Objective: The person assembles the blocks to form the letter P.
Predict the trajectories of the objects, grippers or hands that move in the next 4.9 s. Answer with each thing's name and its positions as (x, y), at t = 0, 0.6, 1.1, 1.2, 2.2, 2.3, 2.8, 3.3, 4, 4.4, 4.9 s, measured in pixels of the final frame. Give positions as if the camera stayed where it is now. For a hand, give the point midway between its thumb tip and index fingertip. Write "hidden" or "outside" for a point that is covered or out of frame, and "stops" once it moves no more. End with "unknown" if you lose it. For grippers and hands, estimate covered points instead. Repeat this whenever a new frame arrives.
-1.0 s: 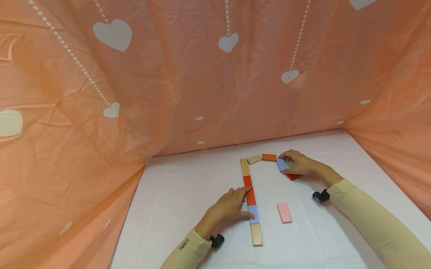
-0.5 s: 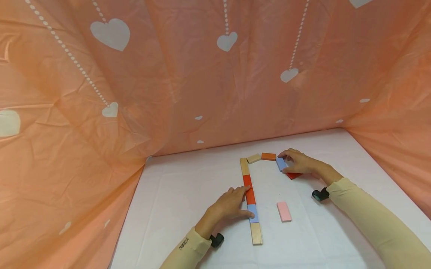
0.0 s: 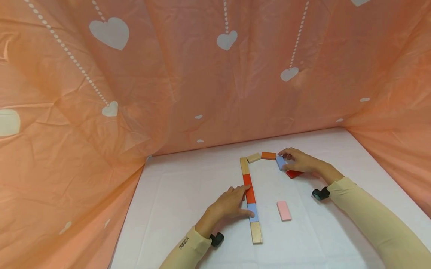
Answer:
small pink square block: hidden hidden (317, 171) (317, 171) (313, 169) (311, 169) (297, 170) (287, 172) (274, 177) (265, 180) (260, 183)
right hand: (278, 162) (295, 164) (310, 171) (312, 172) (312, 172) (309, 172) (295, 172) (286, 174) (273, 179) (264, 182) (257, 185)

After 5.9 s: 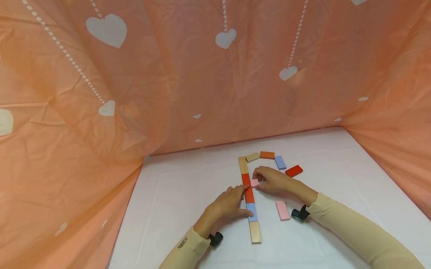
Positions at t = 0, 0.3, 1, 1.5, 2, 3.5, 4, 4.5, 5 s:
pink rectangular block: (283, 210) (283, 210) (283, 210) (283, 210) (283, 210) (273, 193) (270, 183) (267, 180) (266, 180)
right hand: (252, 186) (252, 186) (268, 191) (279, 201) (277, 207) (274, 194) (271, 183) (268, 180) (266, 181)

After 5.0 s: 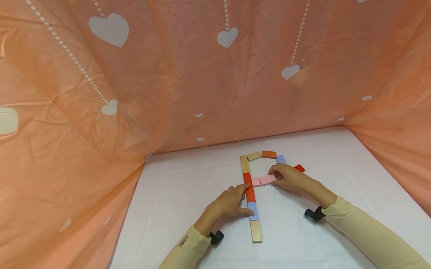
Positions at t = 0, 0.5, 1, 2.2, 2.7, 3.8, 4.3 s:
red rectangular block: (299, 168) (299, 168) (299, 168) (295, 170) (295, 172) (284, 174) (283, 174)
right hand: (268, 181) (267, 181) (269, 179) (293, 172) (292, 173) (281, 176) (279, 176)

